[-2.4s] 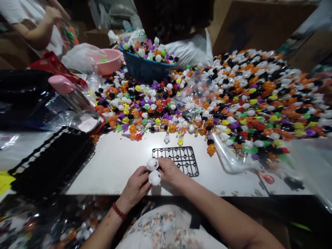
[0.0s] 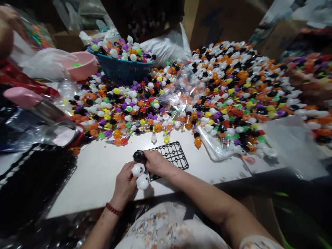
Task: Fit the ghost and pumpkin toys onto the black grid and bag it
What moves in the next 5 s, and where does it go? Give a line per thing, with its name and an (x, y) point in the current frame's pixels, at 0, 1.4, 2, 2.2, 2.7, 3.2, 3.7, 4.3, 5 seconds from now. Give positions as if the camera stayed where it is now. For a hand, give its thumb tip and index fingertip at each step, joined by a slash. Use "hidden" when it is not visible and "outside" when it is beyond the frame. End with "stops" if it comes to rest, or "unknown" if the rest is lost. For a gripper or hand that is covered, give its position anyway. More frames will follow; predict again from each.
white ghost toy: (143, 181) hidden (141, 186) (142, 185) (144, 185) (150, 183) (150, 182) stops
black ghost toy: (139, 156) hidden (136, 161) stops
orange pumpkin toy with black collar: (198, 142) (177, 148) (146, 141) (142, 143) (133, 147) (134, 149) (138, 147) (130, 149) (138, 146)
right hand: (144, 161)/(142, 160) (185, 142)/(179, 140) (142, 154)/(142, 152) (143, 154)/(143, 153) (143, 154)/(142, 153) (146, 155)/(142, 155) (144, 158)/(140, 158) (142, 156)/(139, 155) (142, 157)/(140, 156)

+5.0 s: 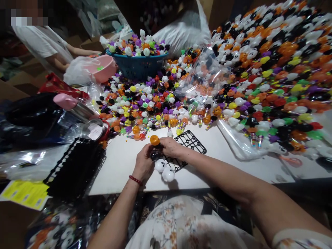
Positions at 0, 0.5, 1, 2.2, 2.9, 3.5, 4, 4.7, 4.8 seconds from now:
black plastic grid: (183, 150) (180, 156) (182, 154) (181, 152) (182, 153) (177, 154) (173, 154) (168, 161) (170, 158)
white ghost toy: (168, 174) (160, 181) (161, 183) (167, 181) (168, 178) (157, 170) (152, 162) hidden hidden
white ghost toy: (161, 165) (155, 169) (155, 171) (160, 170) (162, 166) (152, 161) (147, 154) hidden hidden
black ghost toy: (155, 156) (153, 157) (153, 158) (156, 158) (158, 155) (149, 151) (146, 144) (141, 150) (142, 149)
orange pumpkin toy with black collar: (155, 140) (172, 128) (165, 134) (152, 146) (157, 144) (148, 140) (146, 134) (142, 139) (142, 137)
orange pumpkin toy with black collar: hidden hidden hidden hidden hidden hidden (199, 136) (160, 162) (159, 164)
left hand: (158, 155)/(158, 147) (157, 151)/(157, 144) (160, 151)/(160, 149) (159, 152)/(158, 148) (159, 152)/(159, 149) (156, 149)/(154, 148) (146, 145)/(146, 141) (153, 173)/(156, 158) (155, 172)/(158, 157)
right hand: (158, 151)/(156, 150) (162, 143)/(163, 142) (158, 148)/(160, 146) (161, 150)/(158, 148) (163, 150)/(159, 150) (206, 123)/(208, 123) (189, 150)/(192, 147) (165, 167)/(160, 166) (164, 167)/(159, 165)

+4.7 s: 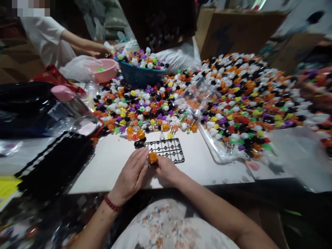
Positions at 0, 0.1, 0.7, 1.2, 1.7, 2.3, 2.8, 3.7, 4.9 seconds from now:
orange pumpkin toy with black collar: (141, 135) (141, 133) (142, 131) (148, 127) stops
white ghost toy with orange collar: hidden hidden hidden hidden (162, 140) (151, 147) hidden hidden hidden
left hand: (146, 167)/(151, 152) (148, 167)/(152, 152) (154, 163)/(163, 153) (150, 163)/(159, 154) (148, 162)/(153, 156) (145, 159)/(150, 154) (152, 159)/(158, 147) (153, 158)/(158, 146) (153, 151)/(157, 137)
right hand: (156, 166)/(151, 164) (155, 165)/(150, 163) (185, 128)/(181, 123) (182, 134)/(177, 131) (168, 148)/(167, 148) (151, 156)/(148, 155) (148, 161)/(146, 158) (179, 147)/(180, 145) (152, 149)/(149, 148)

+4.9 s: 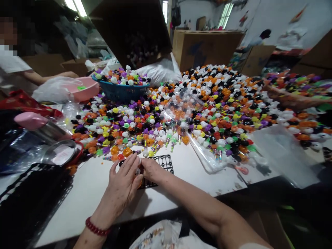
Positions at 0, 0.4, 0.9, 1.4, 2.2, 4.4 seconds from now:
white ghost toy with green collar: hidden hidden (156, 149) (142, 151) hidden hidden
left hand: (139, 175)/(142, 159) (138, 172)/(141, 155) (138, 170)/(142, 157) (139, 171)/(143, 157) (144, 159)/(149, 152) (163, 197)/(167, 181)
right hand: (141, 170)/(137, 170) (171, 146)/(176, 144) (149, 160)/(149, 161) (145, 160)/(142, 158) (142, 160)/(139, 157) (206, 147)/(207, 151)

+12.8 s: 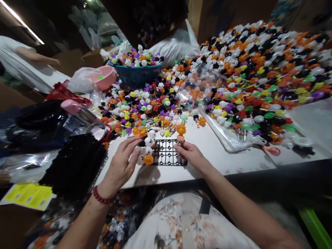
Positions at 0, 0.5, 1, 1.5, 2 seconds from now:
orange pumpkin toy with orange collar: (181, 129) (174, 139) (172, 149) (162, 157) (160, 162)
left hand: (139, 151)/(144, 141) (145, 166)/(150, 153) (148, 167)/(157, 153) (147, 167)/(156, 153) (157, 168)/(162, 156)
right hand: (175, 147)/(175, 149) (167, 157)/(169, 154) (164, 160)/(166, 158) (164, 163)/(161, 162) (164, 160)/(160, 159)

